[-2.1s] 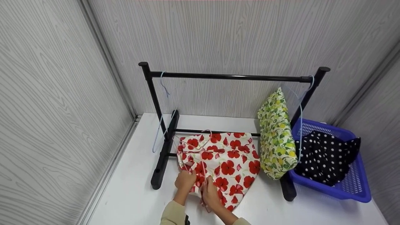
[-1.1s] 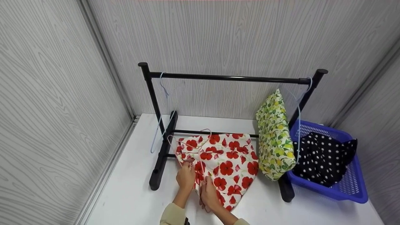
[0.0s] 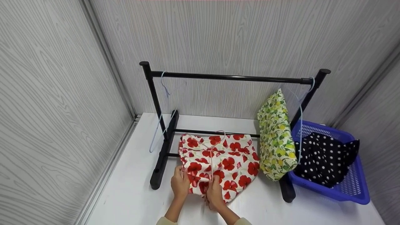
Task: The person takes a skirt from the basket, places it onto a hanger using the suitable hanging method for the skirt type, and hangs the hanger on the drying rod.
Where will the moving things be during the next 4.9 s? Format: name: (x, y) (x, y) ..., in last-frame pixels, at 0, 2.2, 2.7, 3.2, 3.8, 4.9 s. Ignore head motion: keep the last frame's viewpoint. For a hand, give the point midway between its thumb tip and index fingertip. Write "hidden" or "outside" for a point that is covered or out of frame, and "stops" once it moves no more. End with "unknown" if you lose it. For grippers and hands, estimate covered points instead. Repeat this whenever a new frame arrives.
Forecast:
white skirt with red flowers: (217, 165) (210, 168) (207, 169) (207, 170) (208, 168) (211, 166)
pink wire hanger: (211, 152) hidden (222, 151) (221, 145) (223, 141) (223, 135)
left hand: (183, 165) (172, 170) (168, 175) (173, 177) (179, 180) (182, 181)

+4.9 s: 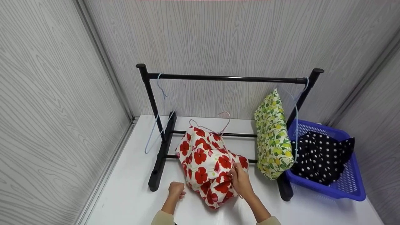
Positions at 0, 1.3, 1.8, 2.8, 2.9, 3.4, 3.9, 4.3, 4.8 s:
white skirt with red flowers: (209, 166) (219, 174) (217, 177) (223, 176) (223, 175) (223, 180) (222, 180) (216, 177) (216, 176)
pink wire hanger: (221, 136) (224, 134) (222, 137) (230, 138) (231, 138) (231, 138) (226, 137) (222, 137) (217, 134)
left hand: (180, 183) (173, 138) (174, 137) (179, 131) (180, 132) (183, 137) (173, 144) (168, 145) (165, 146)
right hand: (228, 166) (244, 163) (246, 166) (257, 167) (259, 165) (261, 161) (269, 153) (276, 163) (259, 163)

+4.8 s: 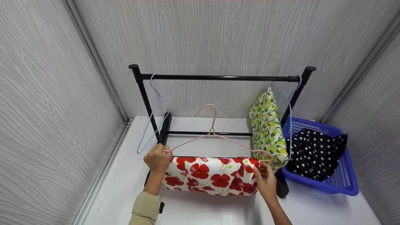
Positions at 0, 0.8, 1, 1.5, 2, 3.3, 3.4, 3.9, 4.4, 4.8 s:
white skirt with red flowers: (212, 176) (215, 172) (215, 173) (213, 174) (214, 175) (218, 183) (219, 182) (225, 176) (227, 168) (226, 168)
pink wire hanger: (212, 133) (201, 130) (202, 130) (200, 131) (208, 134) (218, 144) (219, 141) (226, 135) (234, 127) (231, 127)
left hand: (160, 147) (152, 147) (151, 146) (148, 147) (151, 146) (162, 143) (165, 142) (168, 144) (176, 159) (175, 160)
right hand: (255, 162) (267, 162) (266, 165) (257, 176) (260, 162) (254, 168) (255, 166) (265, 164) (270, 158) (268, 159)

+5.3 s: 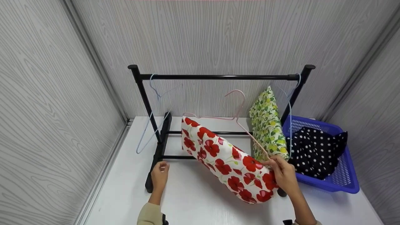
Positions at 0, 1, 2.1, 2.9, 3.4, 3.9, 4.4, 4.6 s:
white skirt with red flowers: (229, 161) (244, 142) (259, 134) stops
pink wire hanger: (236, 119) (257, 103) (280, 100) stops
left hand: (166, 161) (154, 172) stops
right hand: (266, 158) (272, 147) (277, 135) (276, 139) (279, 145) (302, 147) (300, 152) (297, 154)

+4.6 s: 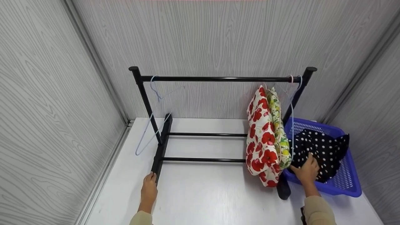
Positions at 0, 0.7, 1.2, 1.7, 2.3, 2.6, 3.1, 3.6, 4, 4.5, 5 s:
black polka dot skirt: (319, 153) (319, 153) (319, 153) (319, 153) (319, 154) (319, 154) (319, 155) (318, 151) (317, 146) (329, 135) (339, 136)
right hand: (298, 156) (295, 156) (295, 156) (296, 161) (310, 154) (303, 157) (310, 160) (322, 157) (334, 149) (351, 146) (357, 150)

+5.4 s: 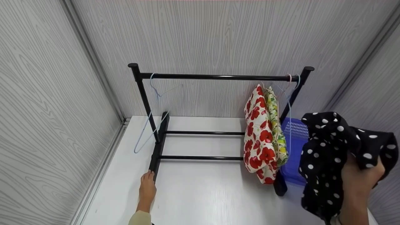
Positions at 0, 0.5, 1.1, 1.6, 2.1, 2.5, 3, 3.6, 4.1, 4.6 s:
black polka dot skirt: (338, 156) (323, 156) (248, 155) (221, 159) (216, 163) (214, 164) (209, 162) (203, 166) (206, 158) hidden
left hand: (151, 174) (151, 173) (155, 171) (172, 156) (192, 147) (186, 141) (187, 132) (173, 130) (161, 126) unknown
right hand: (347, 142) (337, 141) (260, 140) (231, 140) (219, 144) (221, 147) (222, 144) (231, 155) (249, 127) unknown

